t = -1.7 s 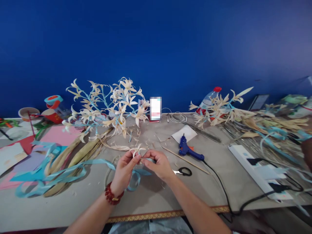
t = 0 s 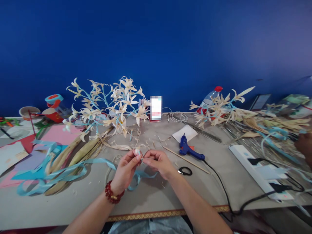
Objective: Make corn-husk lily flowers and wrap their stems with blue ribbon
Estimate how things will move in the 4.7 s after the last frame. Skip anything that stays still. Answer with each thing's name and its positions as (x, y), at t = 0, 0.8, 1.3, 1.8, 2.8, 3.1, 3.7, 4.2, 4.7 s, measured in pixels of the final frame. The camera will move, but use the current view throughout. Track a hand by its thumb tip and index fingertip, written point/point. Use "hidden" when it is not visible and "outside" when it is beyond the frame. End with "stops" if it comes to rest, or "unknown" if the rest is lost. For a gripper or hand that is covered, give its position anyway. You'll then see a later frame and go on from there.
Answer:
long light-blue ribbon: (137, 176) (137, 176) (137, 176) (137, 176) (137, 176) (137, 177) (137, 180) (136, 183) (136, 187)

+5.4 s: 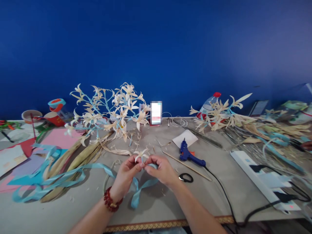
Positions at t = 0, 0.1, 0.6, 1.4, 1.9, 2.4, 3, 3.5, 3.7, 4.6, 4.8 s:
long light-blue ribbon: (136, 194) (137, 193) (136, 196) (137, 201) (139, 198) stops

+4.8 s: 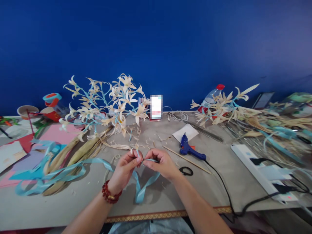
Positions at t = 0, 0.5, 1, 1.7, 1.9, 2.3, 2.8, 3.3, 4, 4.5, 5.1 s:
small corn-husk lily on a wire stem: (136, 151) (138, 151) (140, 152) (138, 152) (139, 153) (142, 150) (140, 150) (138, 153) (135, 150) (129, 151) (128, 150)
long light-blue ribbon: (140, 194) (140, 195) (141, 195) (138, 194) (138, 195) (141, 194) (142, 195) (139, 195) (144, 190) (144, 186) (137, 178)
left hand: (142, 158)/(140, 159) (142, 159)/(140, 160) (143, 160)/(141, 162) (143, 160)/(142, 162) (143, 160)/(143, 164) (144, 159)/(142, 159) (144, 159)/(143, 160) (143, 160)/(142, 162) (142, 157)/(140, 157) (138, 155)/(136, 154) (138, 154)/(134, 154)
right hand: (144, 163)/(147, 163) (145, 166)/(148, 161) (145, 166)/(146, 164) (144, 167)/(147, 165) (144, 168)/(147, 167) (146, 162)/(148, 164) (146, 163)/(148, 165) (144, 166)/(148, 168) (147, 160)/(147, 162) (146, 170)/(143, 169) (140, 182)/(143, 173)

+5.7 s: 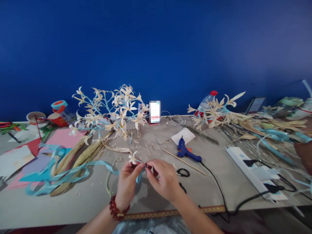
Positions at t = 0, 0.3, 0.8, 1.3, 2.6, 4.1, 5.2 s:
blue hot glue gun: (185, 152) (185, 152) (185, 152) (185, 152) (188, 147) (164, 180) (165, 180)
right hand: (148, 168)/(147, 167) (150, 169)/(147, 167) (150, 167)/(148, 171) (150, 167)/(149, 169) (190, 153)/(187, 147) (165, 184)/(164, 176) (165, 184)/(165, 179)

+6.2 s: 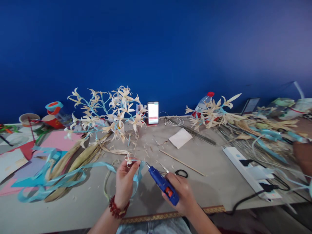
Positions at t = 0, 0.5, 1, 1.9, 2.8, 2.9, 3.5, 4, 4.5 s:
small corn-husk lily on a wire stem: (130, 161) (129, 161) (128, 162) (136, 164) (134, 167) (134, 168) (137, 174) (136, 175) (134, 174)
long light-blue ribbon: (137, 177) (137, 177) (137, 178) (146, 182) (153, 191) (154, 192) (168, 184) (165, 183) (164, 194)
blue hot glue gun: (163, 185) (163, 183) (184, 151) (184, 155) stops
left hand: (139, 161)/(137, 160) (138, 162)/(136, 161) (137, 164)/(135, 162) (147, 166)/(144, 165) (145, 169)/(143, 166) (145, 169)/(144, 167) (148, 174)/(149, 175) (147, 175)/(148, 179) (145, 174)/(146, 177)
right hand: (163, 188)/(164, 182) (164, 186)/(165, 181) (187, 156)/(188, 152) (153, 177)/(149, 177) (156, 185)/(149, 180) (158, 187)/(150, 182) (157, 169)/(159, 170) (150, 173)/(154, 176) (148, 178)/(146, 180)

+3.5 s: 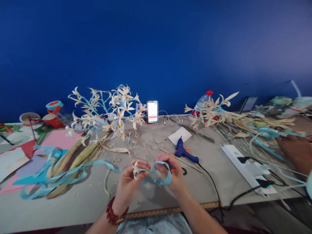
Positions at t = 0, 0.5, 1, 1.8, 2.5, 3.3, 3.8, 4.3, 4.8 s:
small corn-husk lily on a wire stem: (137, 170) (136, 171) (134, 171) (134, 175) (133, 186) (129, 185) (128, 173) (130, 164) (134, 162)
long light-blue ribbon: (167, 179) (164, 178) (163, 188) (164, 204) (154, 217) (148, 212) (149, 184) (145, 183) (146, 183)
left hand: (148, 170)/(148, 171) (146, 171)/(147, 175) (144, 170)/(146, 173) (145, 174)/(148, 177) (146, 181)/(149, 184) (138, 182)/(143, 182) (139, 172)/(142, 170) (140, 165)/(141, 167) (143, 164)/(144, 165)
right hand: (157, 165)/(158, 166) (149, 169)/(153, 172) (148, 174)/(146, 176) (152, 178)/(151, 187) (154, 184)/(152, 193) (157, 174)/(151, 187) (159, 167)/(153, 165) (153, 165)/(148, 164) (149, 162)/(149, 169)

